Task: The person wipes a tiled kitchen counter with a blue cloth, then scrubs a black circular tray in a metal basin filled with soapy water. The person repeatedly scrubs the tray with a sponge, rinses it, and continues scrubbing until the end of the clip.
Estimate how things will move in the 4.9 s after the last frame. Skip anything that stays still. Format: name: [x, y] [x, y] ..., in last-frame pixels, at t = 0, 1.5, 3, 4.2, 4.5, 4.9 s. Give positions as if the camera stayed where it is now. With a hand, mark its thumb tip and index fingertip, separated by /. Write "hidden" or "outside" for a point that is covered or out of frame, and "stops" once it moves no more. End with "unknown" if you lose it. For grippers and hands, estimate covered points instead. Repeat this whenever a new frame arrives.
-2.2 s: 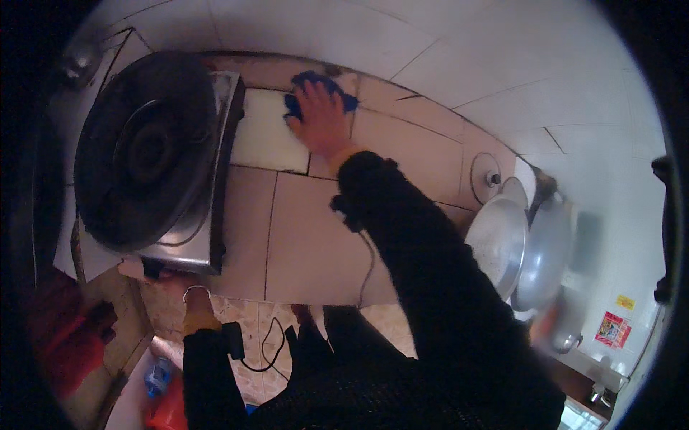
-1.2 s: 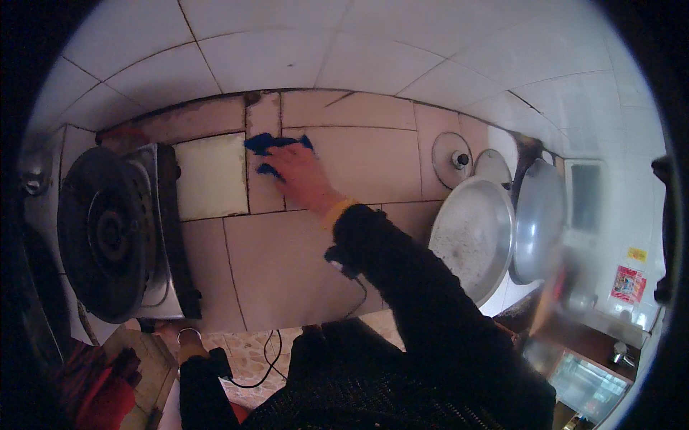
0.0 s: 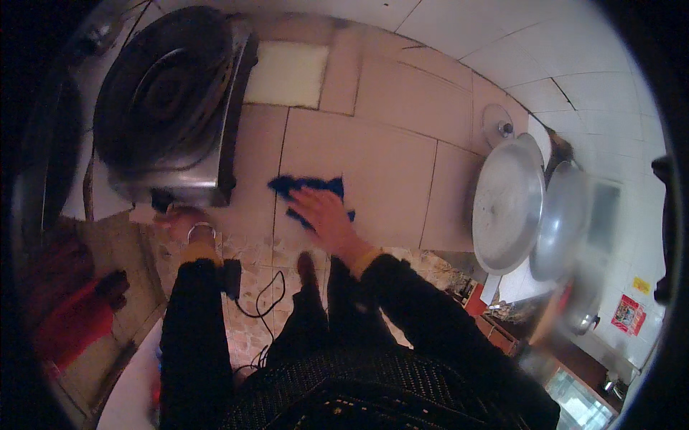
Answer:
blue cloth: [310, 198] [274, 27] [305, 136] [251, 213] [290, 220] [352, 217]
left hand: [204, 225]/[184, 215] [203, 239]/[191, 240] [182, 221]/[161, 229] [245, 318]/[239, 312] [228, 324]/[222, 319] [181, 306]/[175, 298]
right hand: [311, 228]/[293, 205] [268, 49]/[252, 34] [320, 162]/[303, 142] [264, 236]/[240, 220] [308, 245]/[285, 232] [370, 236]/[355, 223]

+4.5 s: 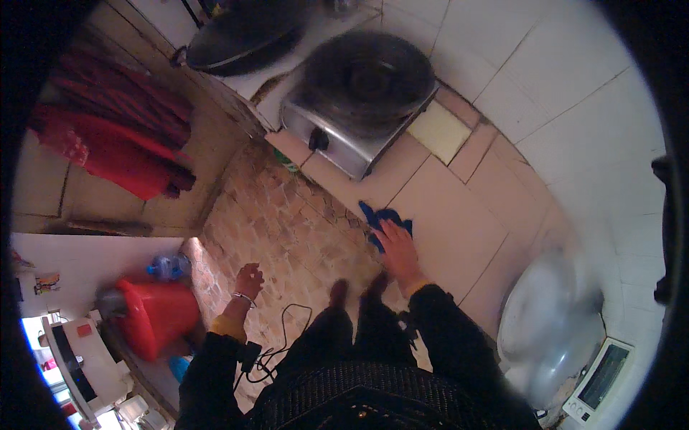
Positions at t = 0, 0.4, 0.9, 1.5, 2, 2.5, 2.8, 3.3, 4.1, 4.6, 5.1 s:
blue cloth: [385, 225] [428, 252] [424, 214] [402, 169] [431, 206] [468, 227] [488, 228] [530, 221] [485, 288] [474, 256] [472, 273]
steel single-burner gas stove: [353, 110] [353, 110] [359, 120] [359, 120] [388, 146] [416, 173] [438, 175] [469, 169] [479, 179] stops
black ring-shaped burner tray: [368, 76] [368, 76] [371, 81] [370, 88] [402, 116] [427, 140] [444, 145] [484, 149] [494, 156] [491, 150] [487, 148]
left hand: [260, 273]/[258, 266] [244, 224]/[242, 216] [300, 119]/[288, 102] [295, 119]/[288, 99] [322, 147]/[317, 123] [361, 165]/[346, 149] [384, 176]/[369, 158] [442, 216]/[421, 184] [456, 242]/[457, 238] [471, 230]/[474, 230] [429, 226]/[436, 227]
right hand: [383, 253]/[377, 230] [431, 275]/[428, 258] [434, 199]/[430, 204] [411, 142]/[394, 150] [441, 178]/[425, 180] [477, 201]/[466, 205] [490, 202]/[479, 205] [537, 199]/[523, 205] [503, 264]/[487, 263] [482, 237]/[472, 249] [482, 260]/[471, 260]

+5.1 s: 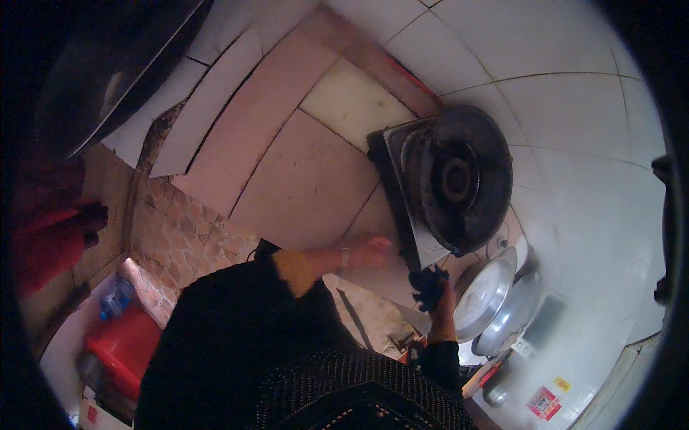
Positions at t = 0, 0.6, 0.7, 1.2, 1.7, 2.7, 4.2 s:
blue cloth: [428, 288] [316, 161] [328, 135] [373, 92] [377, 71] [328, 38] [314, 35]
left hand: [386, 254]/[392, 249] [219, 177]/[220, 146] [219, 175]/[218, 141] [231, 171]/[227, 135] [234, 174]/[231, 139] [242, 180]/[235, 140] [245, 178]/[240, 139]
right hand: [438, 277]/[426, 271] [340, 154]/[321, 151] [350, 125]/[333, 119] [386, 81]/[398, 81] [358, 68]/[391, 67] [324, 51]/[325, 33] [300, 56]/[307, 31]

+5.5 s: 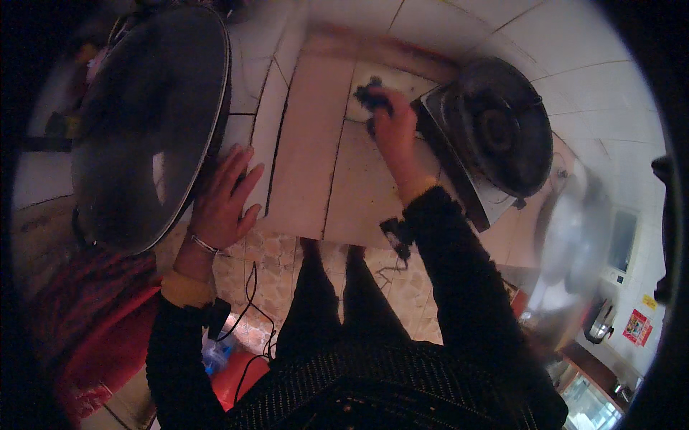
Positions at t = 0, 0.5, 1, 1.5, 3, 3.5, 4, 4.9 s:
blue cloth: [375, 100] [370, 97] [348, 179] [383, 220] [364, 164] [377, 161] stops
left hand: [248, 205]/[258, 168] [240, 201]/[253, 161] [247, 195]/[257, 163] [246, 193]/[258, 163] [242, 185]/[253, 159] [251, 182]/[255, 154] [360, 204]/[369, 182] [424, 97]/[405, 87]
right hand: [380, 111]/[372, 94] [371, 120]/[369, 90] [347, 203]/[344, 175] [390, 233]/[387, 207] [340, 196]/[347, 170] [471, 296]/[472, 288] [540, 286]/[540, 278] [530, 249]/[532, 242]

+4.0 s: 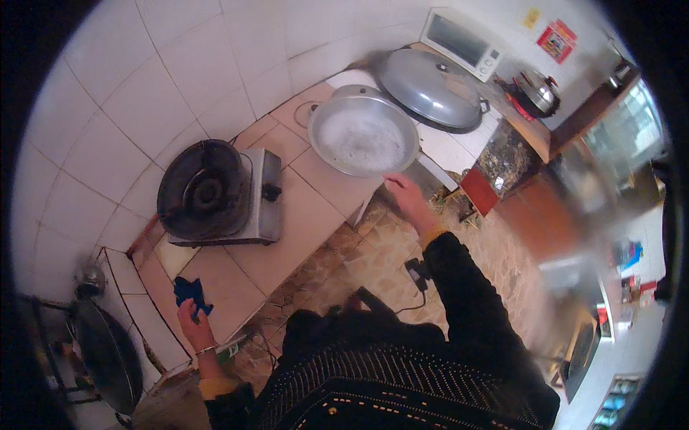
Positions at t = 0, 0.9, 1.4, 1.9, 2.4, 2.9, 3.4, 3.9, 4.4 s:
black ring-shaped burner tray: [201, 190] [202, 183] [198, 179] [200, 178] [199, 181] [189, 171] [235, 100] [331, 127] [342, 98]
round metal basin: [363, 134] [363, 134] [363, 134] [363, 134] [363, 134] [363, 134] [363, 134] [363, 134] [338, 132]
left hand: [199, 312]/[190, 300] [179, 230]/[171, 237] [170, 226]/[163, 231] [168, 224]/[159, 227] [167, 229]/[159, 230] [167, 240]/[160, 237] [188, 160]/[182, 159] [280, 152]/[271, 152] [286, 139]/[277, 139]
right hand: [387, 184]/[386, 179] [384, 168]/[382, 161] [380, 147]/[376, 143] [379, 146]/[375, 146] [350, 142]/[346, 141] [339, 140]/[333, 140] [378, 141]/[372, 136] [396, 150]/[391, 148] [387, 145]/[383, 143]

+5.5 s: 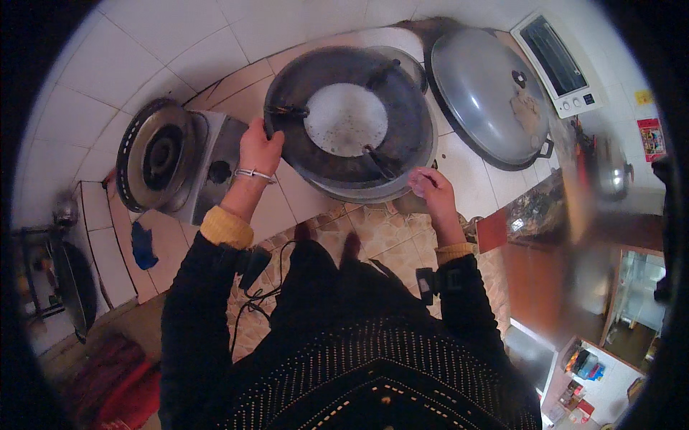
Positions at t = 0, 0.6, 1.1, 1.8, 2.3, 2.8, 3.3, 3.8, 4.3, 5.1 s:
black ring-shaped burner tray: [348, 118] [353, 132] [353, 135] [355, 135] [357, 135] [356, 136] [360, 135] [360, 134] [363, 139] [365, 121]
left hand: [280, 132]/[269, 128] [298, 136]/[286, 129] [304, 144]/[288, 124] [246, 240]/[240, 230] [244, 246]/[239, 238] [241, 256]/[235, 249] [240, 264]/[236, 259] [240, 262]/[236, 258] [238, 271]/[234, 266] [236, 246]/[230, 238]
right hand: [419, 179]/[415, 171] [425, 187]/[420, 181] [397, 173]/[395, 162] [367, 156]/[382, 133] [365, 160]/[381, 146] [392, 129]/[402, 106] [424, 110]/[422, 112] [417, 115]/[408, 116] [392, 132]/[387, 124] [420, 133]/[419, 128]

